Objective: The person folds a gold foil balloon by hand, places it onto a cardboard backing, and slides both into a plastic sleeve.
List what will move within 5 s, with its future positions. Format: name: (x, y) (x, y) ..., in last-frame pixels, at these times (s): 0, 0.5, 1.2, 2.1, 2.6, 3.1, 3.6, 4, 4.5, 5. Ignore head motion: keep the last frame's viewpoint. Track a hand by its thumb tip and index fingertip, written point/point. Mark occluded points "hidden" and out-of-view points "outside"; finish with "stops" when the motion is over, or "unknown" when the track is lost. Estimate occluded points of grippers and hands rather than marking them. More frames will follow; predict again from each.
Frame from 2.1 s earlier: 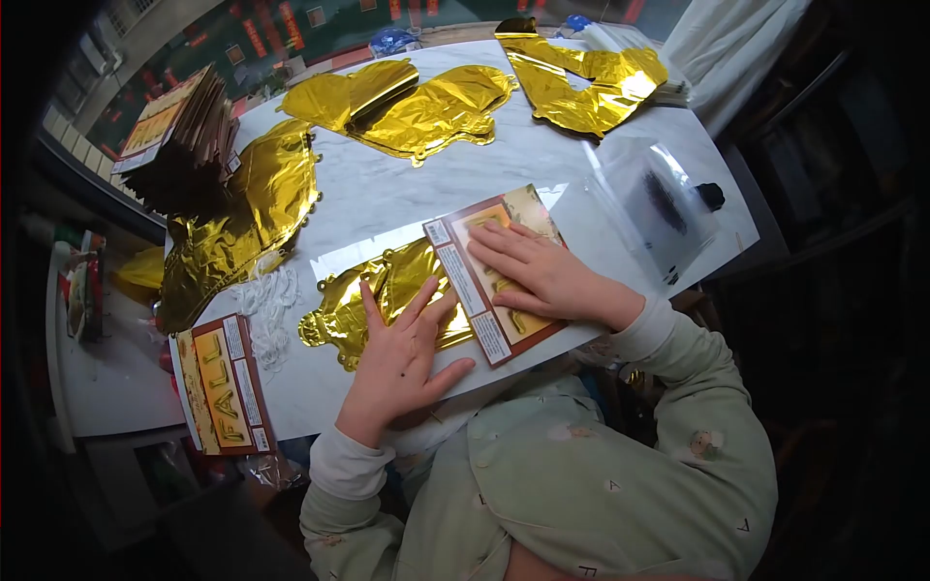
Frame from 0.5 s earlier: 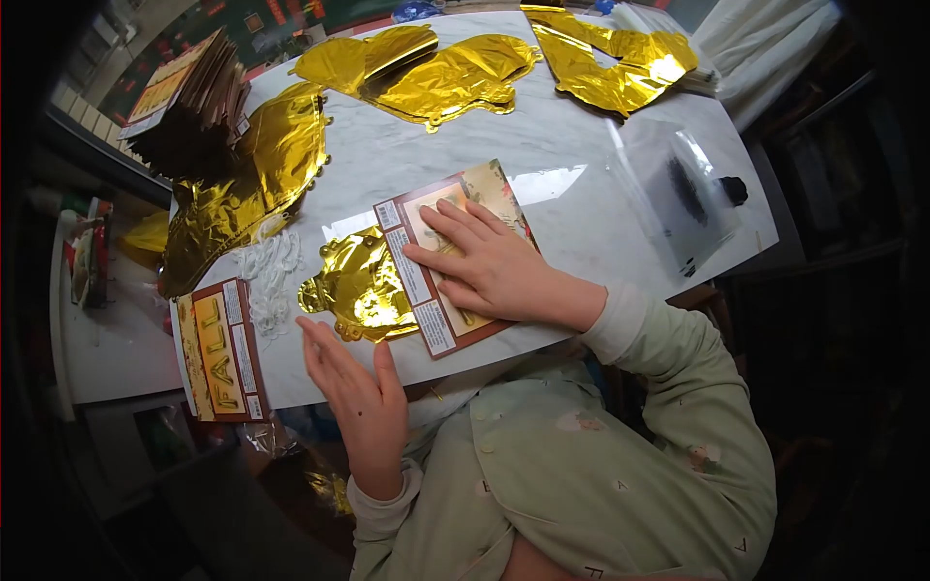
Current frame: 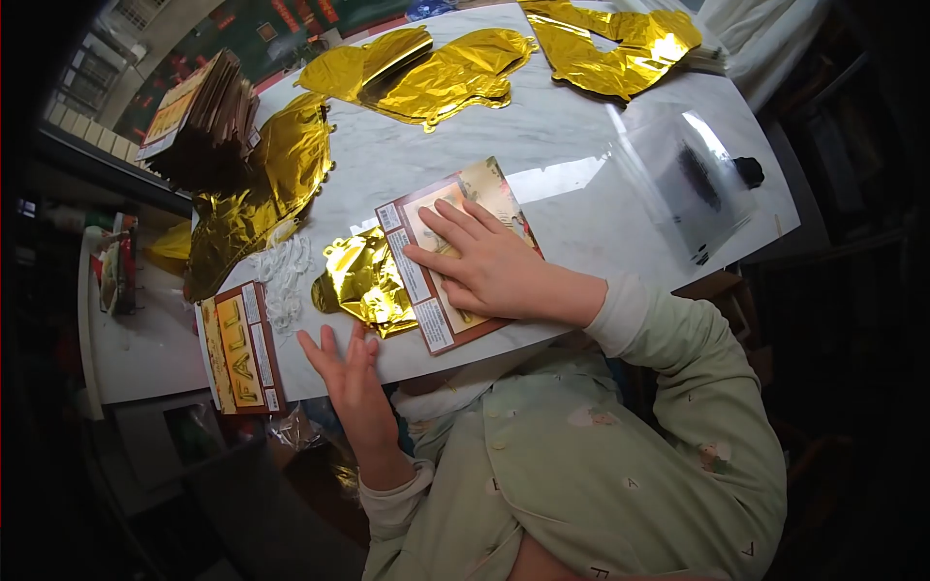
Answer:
gold foil balloon: (371, 282) (365, 279) (418, 250) (434, 255) (451, 258) (472, 272) (478, 308) (486, 330) stops
cardboard backing card printed FALL: (459, 256) (458, 255) (463, 257) (464, 257) (565, 274) (579, 234) stops
left hand: (348, 339)/(301, 329) (379, 303)/(354, 298) (393, 269)/(380, 245) (443, 285)/(413, 217) (451, 291)/(423, 219) (460, 323)/(419, 254) (420, 350)/(398, 283) (430, 382)/(429, 326) (436, 379)/(437, 373) (444, 377)/(445, 369)
right hand: (448, 286)/(410, 247) (447, 286)/(412, 249) (450, 291)/(445, 249) (461, 287)/(462, 261) (586, 287)/(544, 247) (497, 372)/(470, 302) (516, 369)/(493, 338) (549, 351)/(528, 325) (546, 354)/(535, 338) (551, 354)/(533, 338)

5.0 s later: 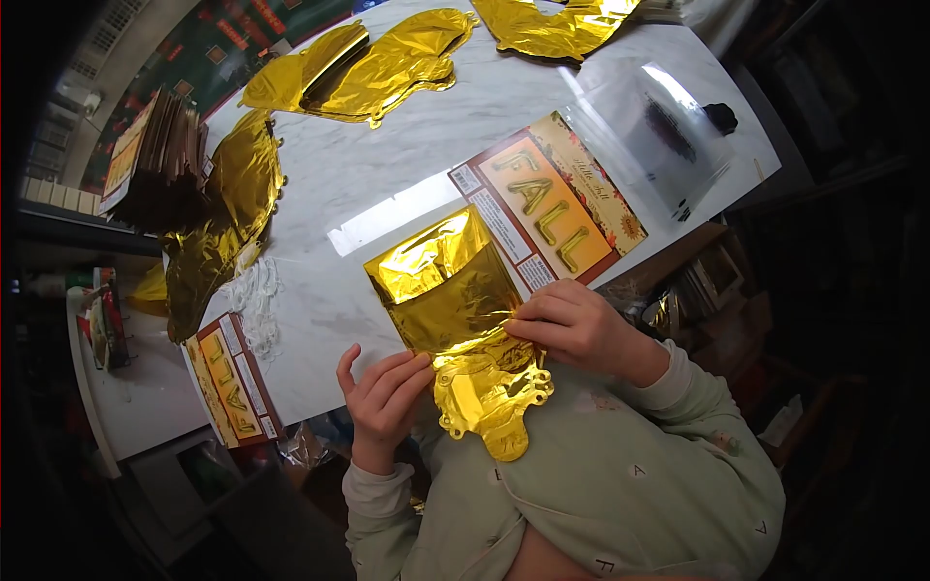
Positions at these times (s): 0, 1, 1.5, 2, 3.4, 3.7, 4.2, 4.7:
gold foil balloon: (456, 322) (441, 285) (437, 283) (445, 281) (439, 275) (446, 288) (502, 326) (699, 194)
left hand: (429, 378)/(427, 370) (412, 350)/(376, 348) (445, 358)/(433, 342) (458, 304)/(420, 251) (459, 309)/(425, 256) (459, 326)/(429, 272) (355, 375)/(340, 299) (559, 305)/(569, 272)
right hand: (535, 339)/(512, 326) (502, 293)/(499, 261) (497, 290)/(493, 261) (502, 290)/(512, 262) (444, 335)/(452, 240) (505, 329)/(467, 307) (558, 314)/(538, 298) (744, 221)/(741, 207)

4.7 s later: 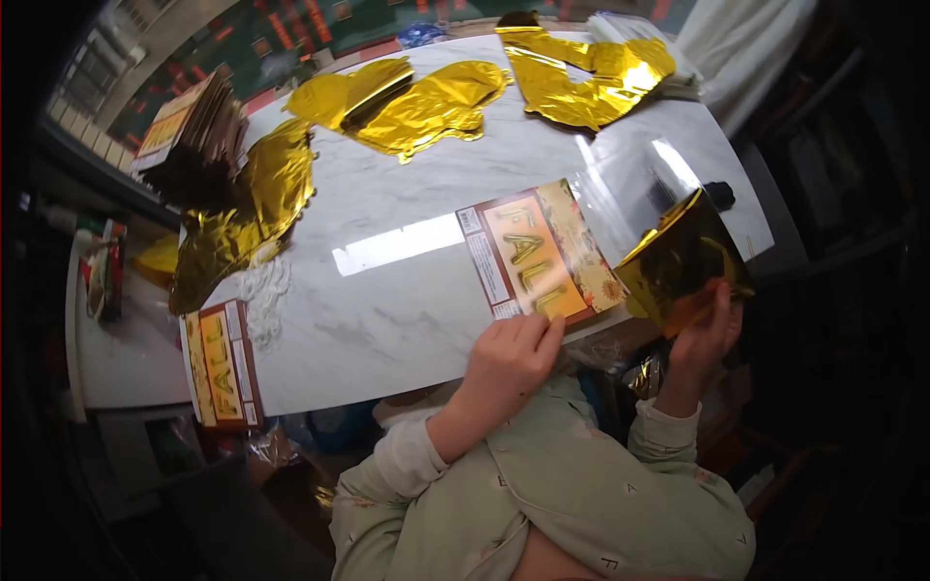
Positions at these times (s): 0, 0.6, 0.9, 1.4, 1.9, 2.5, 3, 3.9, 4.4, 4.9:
gold foil balloon: (683, 264) (640, 258) (643, 262) (624, 256) (624, 263) (451, 319) (446, 314) (452, 322) stops
cardboard backing card printed FALL: (539, 256) (460, 323) (463, 317) (449, 310) stops
small white string bundle: hidden hidden hidden (272, 254) (451, 303) hidden hidden hidden hidden hidden
left hand: (541, 348)/(554, 320) (377, 354)/(370, 332) (431, 359)/(425, 330) (263, 249)/(259, 245) (435, 303)/(439, 291) (398, 329)/(388, 284) unknown
right hand: (722, 291)/(721, 278) (693, 278)/(686, 265) (692, 278)/(687, 267) (677, 266)/(665, 255) (677, 271)/(666, 254) (485, 281)/(478, 283) (486, 283)/(490, 227) (479, 313)/(480, 253) (495, 366)/(497, 296) (504, 278)/(492, 251)

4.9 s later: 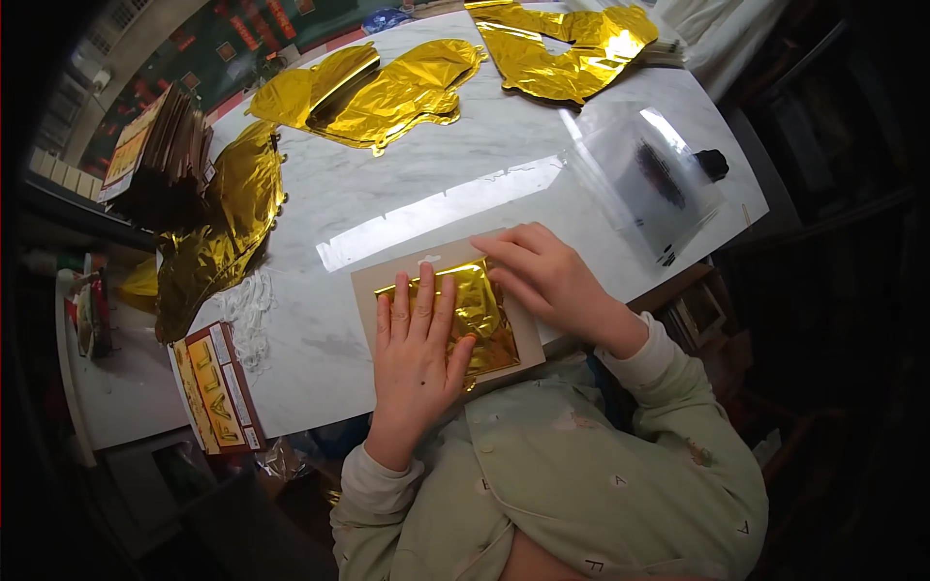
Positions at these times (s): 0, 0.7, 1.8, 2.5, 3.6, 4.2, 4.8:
left hand: (466, 337)/(440, 277) (471, 338)/(455, 280) (479, 344)/(443, 274) (474, 378)/(468, 301) (459, 378)/(469, 311) (462, 380)/(474, 313) (464, 374)/(467, 315)
right hand: (497, 273)/(482, 245) (471, 274)/(479, 257) (467, 334)/(466, 262) (607, 221)/(613, 194) (654, 200)/(658, 199) (647, 200)/(655, 199) (689, 189)/(695, 180)

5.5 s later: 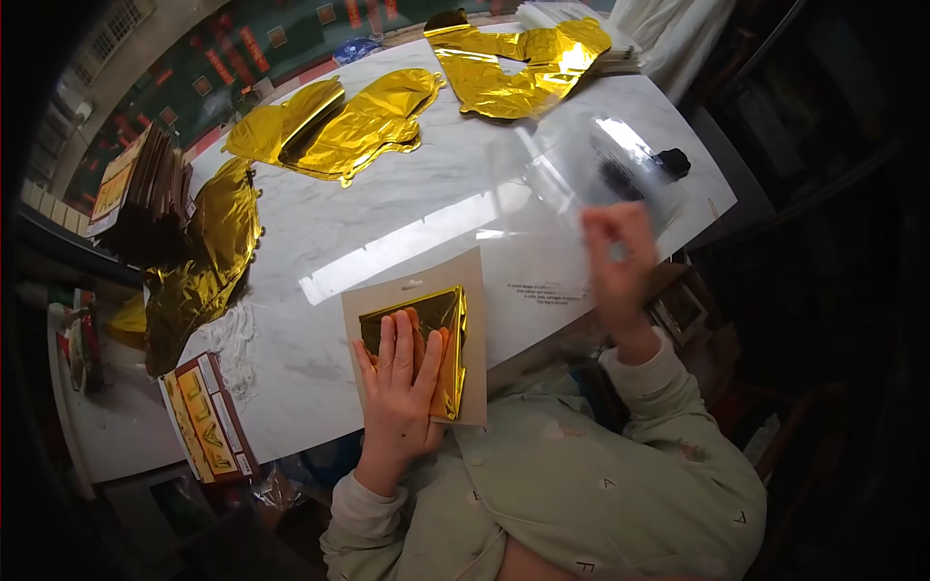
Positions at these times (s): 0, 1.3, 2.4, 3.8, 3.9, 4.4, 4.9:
gold foil balloon: (416, 353) (433, 371) (442, 384) (428, 381) (428, 381) (431, 391) (433, 390)
cardboard backing card printed FALL: (417, 343) (436, 363) (444, 376) (428, 374) (428, 375) (429, 384) (431, 383)
clear plastic sleeve: (549, 218) (447, 232) (436, 235) (432, 274) (430, 273) (429, 274) (426, 291)
left hand: (439, 389)/(434, 332) (445, 404)/(457, 354) (442, 428)/(470, 374) (436, 424)/(455, 369) (438, 425)/(456, 369) (439, 438)/(461, 385) (440, 435)/(464, 383)
right hand: (583, 218)/(584, 213) (674, 275)/(668, 245) (428, 297)/(419, 279) (504, 341)/(490, 332) (487, 338)/(470, 323) (470, 349)/(447, 336) (455, 359)/(436, 344)

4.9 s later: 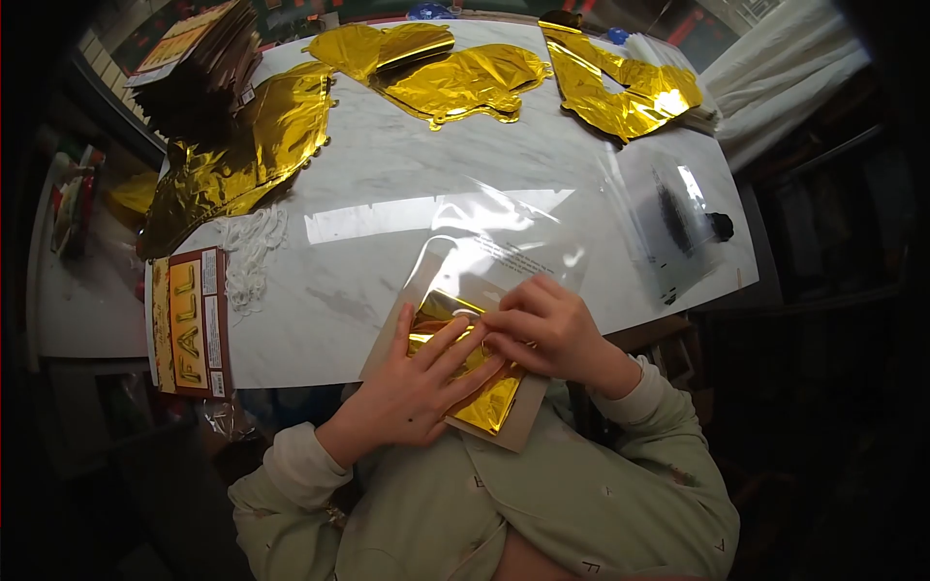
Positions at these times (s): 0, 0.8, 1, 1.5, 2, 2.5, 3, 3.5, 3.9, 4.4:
gold foil balloon: (465, 360) (466, 348) (469, 340) (495, 301) (494, 290) (487, 293) (488, 298) (481, 298) (480, 297) (478, 287)
cardboard backing card printed FALL: (465, 353) (467, 342) (471, 332) (499, 292) (499, 280) (491, 280) (492, 283) (484, 284) (484, 283) (482, 276)
clear plastic sleeve: (498, 259) (510, 252) (509, 258) (509, 264) (503, 272) (494, 274) (493, 280) (485, 281) (484, 279) (483, 273)
left hand: (455, 409)/(503, 361) (440, 416)/(466, 405) (442, 414)/(472, 397) (479, 375)/(500, 354) (480, 363)/(494, 349) (479, 363)/(490, 351) (479, 365)/(485, 359) stops
right hand: (502, 335)/(491, 314) (483, 324)/(455, 266) (477, 328)/(447, 271) (484, 349)/(447, 287) (478, 307)/(454, 255) (515, 235)/(512, 201) (534, 229)/(533, 236) (451, 219)/(456, 220) (492, 213)/(467, 205) (468, 258)/(466, 217)

